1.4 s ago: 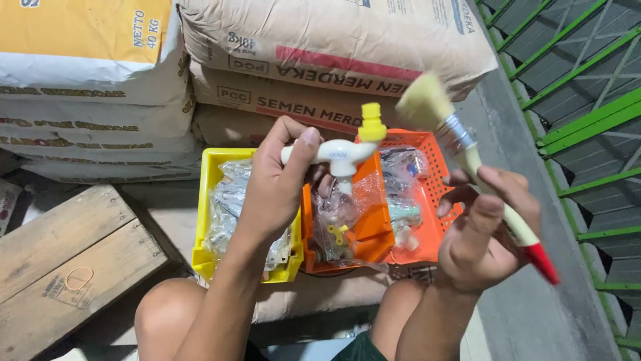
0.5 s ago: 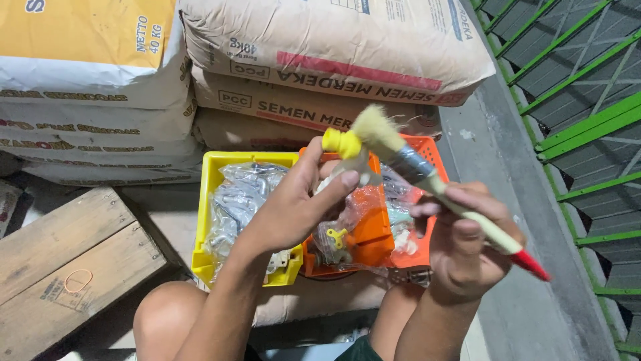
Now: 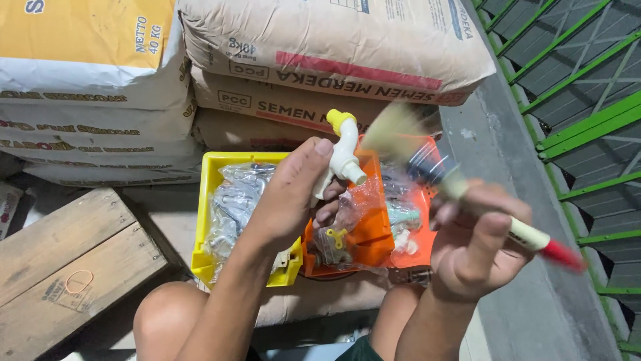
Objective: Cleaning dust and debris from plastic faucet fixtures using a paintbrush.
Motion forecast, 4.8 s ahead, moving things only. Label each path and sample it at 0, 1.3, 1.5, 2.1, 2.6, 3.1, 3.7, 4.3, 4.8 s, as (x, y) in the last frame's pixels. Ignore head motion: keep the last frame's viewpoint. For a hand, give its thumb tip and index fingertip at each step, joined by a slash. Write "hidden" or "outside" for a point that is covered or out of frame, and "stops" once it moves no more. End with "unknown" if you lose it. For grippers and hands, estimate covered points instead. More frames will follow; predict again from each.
white plastic faucet with yellow nozzle: (343, 158) (372, 171) (382, 175) (436, 160) (479, 161) (378, 195) (392, 186) (407, 181) (416, 179)
paintbrush with red-tipped cream handle: (461, 191) (370, 198) (366, 203) (387, 197) (346, 166) (285, 147) (273, 141) (260, 135) (274, 141)
left hand: (325, 146)/(341, 164) (365, 177)/(367, 168) (357, 176)/(378, 163) (374, 209)/(377, 175) (338, 190)/(349, 159) (310, 158)/(294, 140) (295, 150)/(274, 133) (283, 140)/(268, 127) (309, 145)/(291, 131)
right hand: (498, 218)/(475, 200) (356, 200)/(362, 175) (364, 183)/(361, 179) (430, 145)/(413, 167) (522, 170)/(468, 122) (369, 211)/(356, 171) (397, 206)/(370, 184) (427, 187)/(391, 160) (438, 162)/(403, 176)

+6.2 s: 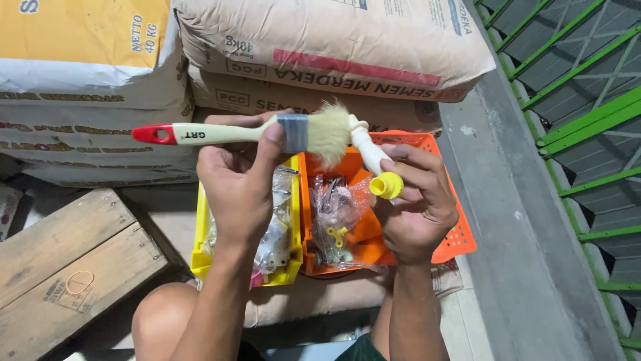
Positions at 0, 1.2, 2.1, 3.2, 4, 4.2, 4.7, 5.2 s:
white plastic faucet with yellow nozzle: (375, 158) (377, 168) (406, 165) (384, 166) (381, 165) (386, 164) (385, 163) (379, 170)
paintbrush with red-tipped cream handle: (250, 133) (268, 131) (267, 133) (244, 137) (282, 142) (277, 139) (267, 135) (277, 138)
left hand: (274, 131)/(261, 121) (281, 128)/(269, 123) (278, 133)/(265, 125) (267, 140)/(248, 121) (304, 146)/(290, 131) (302, 140)/(286, 127) (291, 138)/(276, 124) (292, 141)/(277, 125)
right hand: (365, 187)/(386, 167) (368, 183)/(385, 172) (423, 182)/(425, 158) (388, 187)/(399, 161) (376, 186)/(398, 163) (379, 183)/(406, 158) (381, 183)/(405, 155) (370, 187)/(377, 159)

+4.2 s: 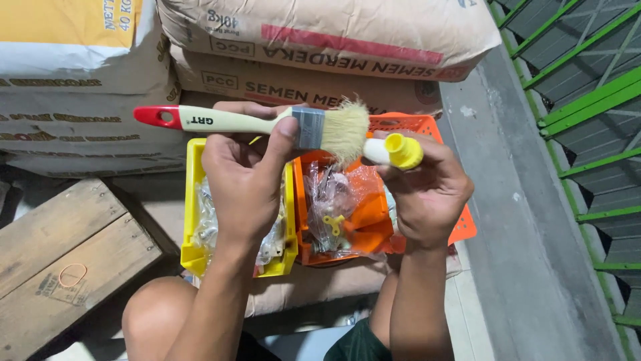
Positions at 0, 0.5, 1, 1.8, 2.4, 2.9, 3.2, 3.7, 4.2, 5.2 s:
white plastic faucet with yellow nozzle: (383, 151) (381, 150) (375, 157) (366, 157) (395, 138) (386, 143) (391, 143) (423, 133) (408, 143) (373, 149)
paintbrush with red-tipped cream handle: (262, 125) (253, 121) (263, 124) (254, 122) (237, 118) (238, 124) (252, 123) (269, 133) (280, 130) (275, 132)
left hand: (290, 127)/(272, 112) (278, 125)/(262, 110) (280, 128)/(263, 111) (282, 123)/(265, 111) (271, 118)/(252, 109) (258, 122)/(243, 111) (278, 121)/(263, 113) (295, 126)/(280, 121) (304, 125)/(284, 123) (281, 125)/(273, 123)
right hand: (375, 172)/(403, 144) (377, 172)/(403, 141) (366, 176)/(372, 146) (354, 165)/(362, 143) (401, 151)/(411, 126) (401, 159)/(405, 139) (404, 156)/(408, 137) (435, 148)/(429, 121) (409, 159)/(418, 123) (368, 165)/(401, 158)

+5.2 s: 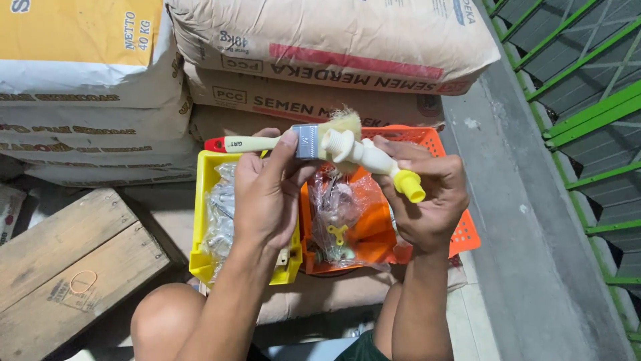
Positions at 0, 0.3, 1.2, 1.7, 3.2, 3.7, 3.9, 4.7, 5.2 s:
white plastic faucet with yellow nozzle: (375, 159) (370, 161) (379, 178) hidden (391, 165) (390, 184) (397, 182) (411, 192) (404, 204)
paintbrush with red-tipped cream handle: (280, 143) (287, 143) (282, 144) (301, 156) (277, 192) (272, 199) (267, 199) stops
clear plastic bag with small yellow tap key: (340, 212) (340, 212) (340, 212) (340, 212) (340, 212) (340, 212) (356, 207) (341, 207) (350, 201)
left hand: (287, 137)/(279, 134) (295, 135)/(286, 135) (306, 135)/(290, 129) (335, 158)/(313, 139) (281, 200)/(267, 172) (268, 181)/(256, 160) (293, 171)/(292, 140) (341, 191)/(371, 182) (370, 196)/(357, 187)
right hand: (370, 175)/(401, 168) (366, 175)/(397, 168) (371, 187)/(392, 175) (355, 187)/(375, 176) (401, 159)/(394, 148) (368, 197)/(380, 167) (380, 183)/(381, 179) (377, 179)/(376, 177) (372, 179)/(368, 191)

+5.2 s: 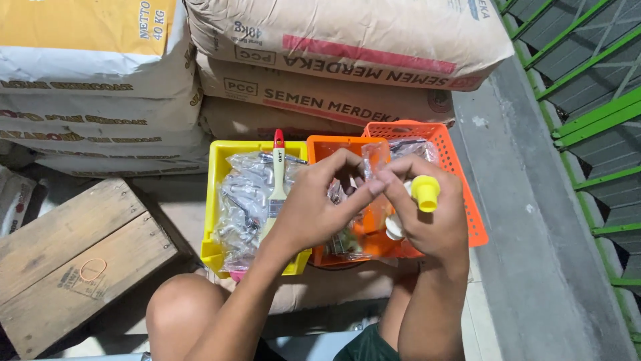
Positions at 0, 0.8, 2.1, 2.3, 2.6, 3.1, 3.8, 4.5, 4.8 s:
white plastic faucet with yellow nozzle: (413, 201) (424, 200) (409, 180) (394, 176) (384, 183) (389, 189) (375, 167) (370, 175) (379, 173)
clear plastic bag with small yellow tap key: (361, 196) (367, 205) (359, 202) (356, 202) (353, 205) (360, 204) (359, 196) (363, 202) (369, 214)
left hand: (380, 192)/(366, 183) (370, 205)/(375, 158) (370, 218)/(374, 150) (364, 189)/(356, 155) (361, 180)/(360, 168) (377, 188)/(384, 179) (374, 186)/(366, 135) (377, 194)/(364, 123) (358, 188)/(365, 175)
right hand: (381, 175)/(377, 187) (406, 180)/(405, 167) (409, 202)/(431, 166) (402, 197)/(409, 162) (390, 203)/(386, 172) (384, 192)/(378, 174) (394, 164)/(415, 153) (387, 168)/(401, 152) (399, 160)/(409, 150)

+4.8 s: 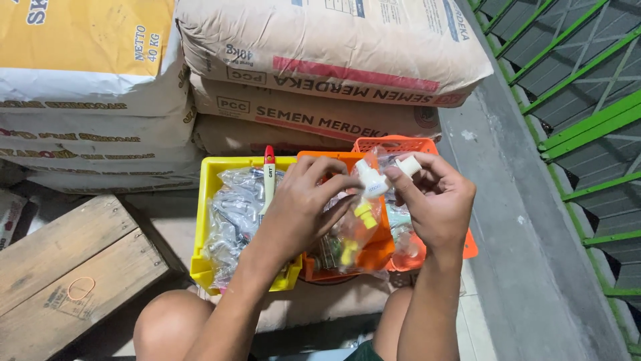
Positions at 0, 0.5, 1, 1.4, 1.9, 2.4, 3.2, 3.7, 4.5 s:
white plastic faucet with yellow nozzle: (373, 182) (377, 197) (361, 192) (353, 181) (331, 180) (331, 180) (335, 180) (338, 201) (339, 201)
clear plastic bag with small yellow tap key: (361, 221) (370, 238) (353, 220) (346, 208) (331, 202) (334, 205) (336, 206) (331, 215) (339, 209)
left hand: (351, 196)/(358, 184) (370, 190)/(369, 170) (349, 171)/(359, 177) (352, 193)/(352, 159) (343, 174)/(339, 164) (346, 173)/(345, 165) (340, 182)/(340, 158) (344, 187)/(345, 178) (344, 174)/(350, 167)
right hand: (391, 169)/(400, 159) (385, 180)/(383, 165) (362, 192)/(376, 164) (375, 169)/(400, 152) (355, 189)/(365, 171) (357, 172)/(360, 169) (378, 175)/(382, 174) (368, 186)/(379, 186) (364, 184)/(373, 173)

